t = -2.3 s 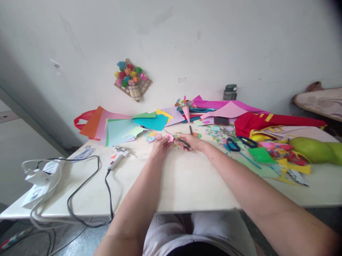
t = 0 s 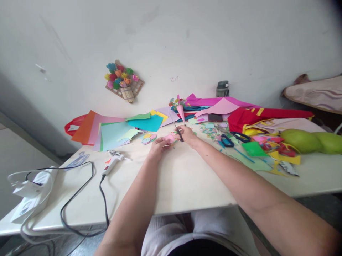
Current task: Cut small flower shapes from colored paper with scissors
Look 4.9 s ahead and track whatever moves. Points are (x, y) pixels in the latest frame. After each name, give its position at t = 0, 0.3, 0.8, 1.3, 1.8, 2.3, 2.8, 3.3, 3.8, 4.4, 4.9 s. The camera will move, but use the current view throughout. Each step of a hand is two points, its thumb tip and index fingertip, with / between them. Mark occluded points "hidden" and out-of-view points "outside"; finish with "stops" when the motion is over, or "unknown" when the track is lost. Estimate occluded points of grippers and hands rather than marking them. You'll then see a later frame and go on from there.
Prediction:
black-handled scissors: (177, 131) (176, 132) (175, 136) (174, 138) stops
small pink paper piece: (170, 138) (166, 136) (162, 133) stops
left hand: (170, 140)/(168, 142) (167, 137)/(165, 140) (163, 135)/(159, 139) stops
right hand: (174, 137)/(175, 131) (171, 138)/(173, 133) (172, 140)/(176, 141) (172, 146)/(175, 144) (171, 146)/(174, 144) (171, 145)/(174, 144) (170, 145)/(174, 144) (170, 145)/(174, 143) (172, 144)/(173, 143) (171, 143)/(173, 143) (169, 144)/(173, 143)

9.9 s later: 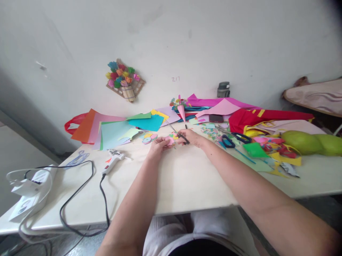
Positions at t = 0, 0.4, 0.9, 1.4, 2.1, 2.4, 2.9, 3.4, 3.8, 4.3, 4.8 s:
small pink paper piece: (171, 142) (173, 146) (171, 137) (166, 135) stops
left hand: (170, 140)/(167, 142) (175, 144)/(173, 145) (171, 139)/(169, 141) (168, 135)/(165, 138) (163, 135)/(161, 136) stops
right hand: (175, 142)/(177, 138) (176, 140)/(175, 134) (175, 138)/(175, 132) (172, 140)/(175, 137) (170, 144)/(175, 144) stops

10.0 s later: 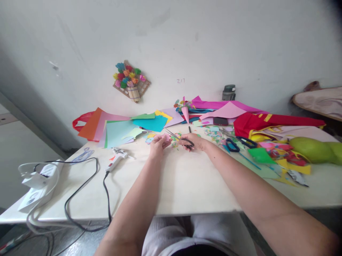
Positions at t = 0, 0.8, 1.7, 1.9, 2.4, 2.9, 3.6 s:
black-handled scissors: (180, 139) (183, 131) (183, 131) (183, 131) (183, 131) stops
small pink paper piece: (166, 138) (173, 137) (176, 138) (175, 137) (175, 137) (173, 140) (174, 137)
left hand: (167, 135)/(165, 138) (173, 138)/(170, 141) (173, 139)/(172, 141) (173, 140)/(172, 141) (172, 141)/(172, 141) (172, 137)/(173, 138) (172, 139)/(170, 134)
right hand: (176, 145)/(181, 144) (178, 138)/(180, 133) (178, 138)/(179, 132) (178, 138)/(179, 132) (178, 137)/(180, 131) stops

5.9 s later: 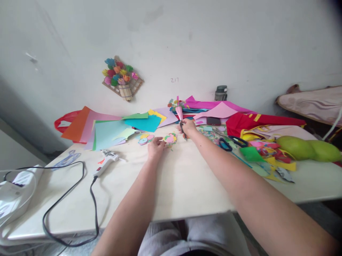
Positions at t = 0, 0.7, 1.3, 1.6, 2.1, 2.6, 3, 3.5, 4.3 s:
black-handled scissors: (178, 126) (188, 127) (186, 128) (187, 126) (191, 121) (181, 128) (181, 127) (178, 129) (177, 129)
orange paper circle: hidden (187, 135) (186, 134) (186, 134) (184, 129) (171, 136) (172, 136) (169, 137) (167, 137)
green paper circle: hidden (191, 137) (190, 136) (190, 135) (189, 132) (175, 145) stops
left hand: (165, 142)/(164, 139) (183, 148)/(183, 141) (188, 150)/(188, 142) (188, 150)/(188, 142) (180, 140)/(178, 136) (172, 136)/(169, 139) stops

